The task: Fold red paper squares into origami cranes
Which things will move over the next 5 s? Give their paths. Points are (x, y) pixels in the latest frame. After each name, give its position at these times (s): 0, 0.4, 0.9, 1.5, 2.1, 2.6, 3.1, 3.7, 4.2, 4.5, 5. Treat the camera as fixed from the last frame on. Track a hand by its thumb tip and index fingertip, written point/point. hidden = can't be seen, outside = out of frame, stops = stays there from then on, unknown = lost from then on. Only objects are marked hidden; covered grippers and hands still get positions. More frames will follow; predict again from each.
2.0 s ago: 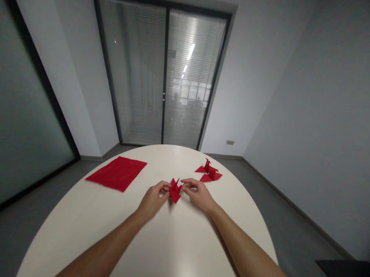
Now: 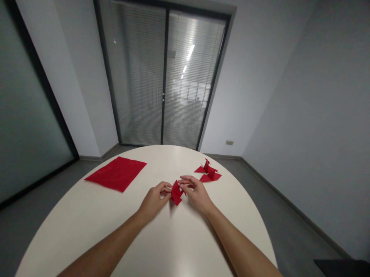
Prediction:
red origami crane: (176, 192) (172, 186) (175, 189) (202, 172) (221, 186) (218, 184) (217, 183) stops
red paper sheet: (117, 174) (117, 174) (117, 174) (117, 174) (117, 174) (117, 174) (117, 174) (138, 176) (159, 196) (167, 200) (169, 200)
left hand: (172, 194)/(173, 188) (171, 187)/(167, 182) (171, 191)/(169, 185) (163, 190)/(165, 185) (163, 194)/(165, 188) (162, 193)/(165, 188) (151, 184)/(152, 176) (160, 190)/(158, 186) (160, 190)/(164, 183) (164, 199)/(164, 187) (162, 194)/(164, 183)
right hand: (180, 185)/(180, 178) (177, 194)/(180, 177) (179, 196)/(178, 182) (204, 178)/(205, 168) (218, 189)/(224, 186) (215, 189)/(222, 183) (205, 185)/(205, 179) (172, 191)/(169, 181) (175, 196)/(167, 187) (170, 190)/(165, 182) (168, 194)/(170, 179)

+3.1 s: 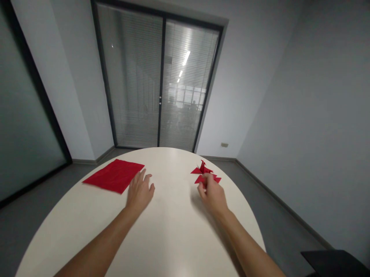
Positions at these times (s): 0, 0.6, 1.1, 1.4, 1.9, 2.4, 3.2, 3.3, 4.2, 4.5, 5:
red paper sheet: (115, 175) (138, 177) (159, 196) (167, 199) (168, 199) (168, 196) (168, 194) (167, 193) (167, 188) stops
left hand: (151, 184)/(152, 176) (160, 189)/(157, 186) (160, 189)/(163, 183) (163, 197)/(163, 187) (162, 194)/(163, 183) (162, 189)/(162, 180) (164, 192)/(164, 181) (163, 191)/(162, 180) (163, 193)/(167, 181) (164, 194)/(166, 181) (163, 192)/(162, 178)
right hand: (202, 183)/(202, 178) (171, 189)/(169, 181) (174, 195)/(166, 186) (169, 188)/(164, 181) (167, 193)/(169, 179) (164, 193)/(165, 182) (166, 192)/(169, 179) (166, 194)/(168, 179) (165, 205)/(165, 182) stops

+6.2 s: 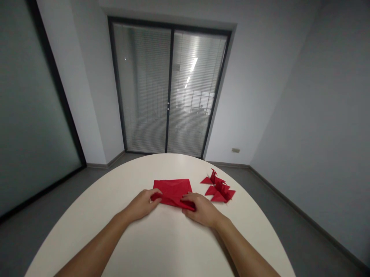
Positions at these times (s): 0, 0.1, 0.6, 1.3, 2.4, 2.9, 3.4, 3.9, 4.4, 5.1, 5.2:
red paper sheet: (172, 193) (173, 193) (173, 193) (175, 198) (175, 201) (173, 199) (174, 198) (173, 197) (172, 194) stops
left hand: (160, 201)/(164, 198) (161, 196)/(163, 196) (160, 188)/(162, 186) (170, 207)/(173, 195) (165, 202)/(169, 187) (171, 203)/(171, 195) (173, 208)/(175, 199) (172, 210)/(172, 202) (170, 201)/(172, 202) (168, 202)/(174, 196) (167, 202)/(174, 201)
right hand: (185, 211)/(180, 199) (186, 211)/(181, 200) (188, 194)/(188, 190) (187, 194)/(187, 181) (178, 208)/(182, 192) (177, 213)/(179, 194) (178, 216)/(181, 194) (180, 214)/(178, 201) (186, 201)/(184, 201) (186, 201)/(179, 194) (186, 202)/(179, 198)

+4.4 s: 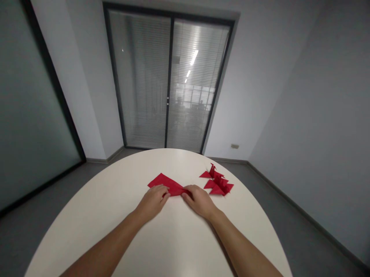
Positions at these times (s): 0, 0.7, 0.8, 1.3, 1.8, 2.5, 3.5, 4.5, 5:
red paper sheet: (171, 187) (170, 187) (170, 186) (174, 194) (175, 194) (176, 196) (178, 195) (178, 187) (175, 198)
left hand: (169, 194)/(170, 195) (167, 194)/(173, 189) (166, 195)/(173, 193) (169, 199)/(171, 197) (170, 198)/(171, 198) (169, 203)/(173, 194) (170, 204)/(174, 194) (166, 187)/(168, 187) (161, 192)/(166, 189)
right hand: (184, 194)/(182, 193) (185, 193)/(178, 187) (184, 194)/(178, 191) (178, 206)/(171, 204) (180, 206)/(172, 203) (181, 203)/(178, 196) (184, 199)/(183, 181) (190, 183)/(188, 182) (188, 192)/(185, 186)

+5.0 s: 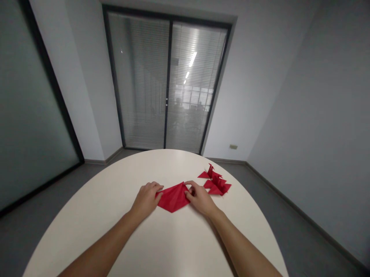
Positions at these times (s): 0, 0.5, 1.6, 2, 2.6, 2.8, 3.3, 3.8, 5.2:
red paper sheet: (173, 198) (173, 197) (175, 193) (174, 193) (173, 191) (172, 191) (171, 191) (170, 190) (170, 197)
left hand: (160, 192)/(164, 190) (167, 200)/(171, 196) (169, 202)/(175, 195) (169, 202)/(176, 199) (171, 201)/(178, 197) (172, 201)/(177, 197) (170, 202)/(170, 206) (169, 199)/(169, 202) (164, 199)/(170, 199)
right hand: (186, 192)/(183, 186) (179, 207)/(178, 197) (184, 194)/(182, 179) (186, 196)/(177, 190) (170, 215)/(173, 191) (169, 216)/(173, 191) (169, 215)/(174, 191) (168, 216)/(173, 191) (179, 207)/(171, 197)

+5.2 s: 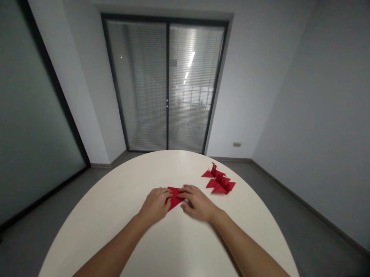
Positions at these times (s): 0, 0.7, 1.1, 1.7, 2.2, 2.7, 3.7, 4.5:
red paper sheet: (175, 196) (177, 194) (178, 193) (178, 189) (180, 188) (176, 195) (175, 195) (177, 197)
left hand: (170, 198)/(175, 198) (174, 199)/(177, 198) (174, 196)/(178, 195) (169, 195)/(174, 192) (171, 189)/(176, 184) (166, 187)/(170, 182) (166, 190)/(168, 185) (175, 204)/(180, 193)
right hand: (184, 206)/(176, 197) (185, 197)/(182, 197) (185, 192)/(182, 192) (183, 193)/(183, 182) (185, 187)/(196, 171) (187, 192)/(186, 174) (175, 208)/(169, 194) (182, 205)/(176, 190)

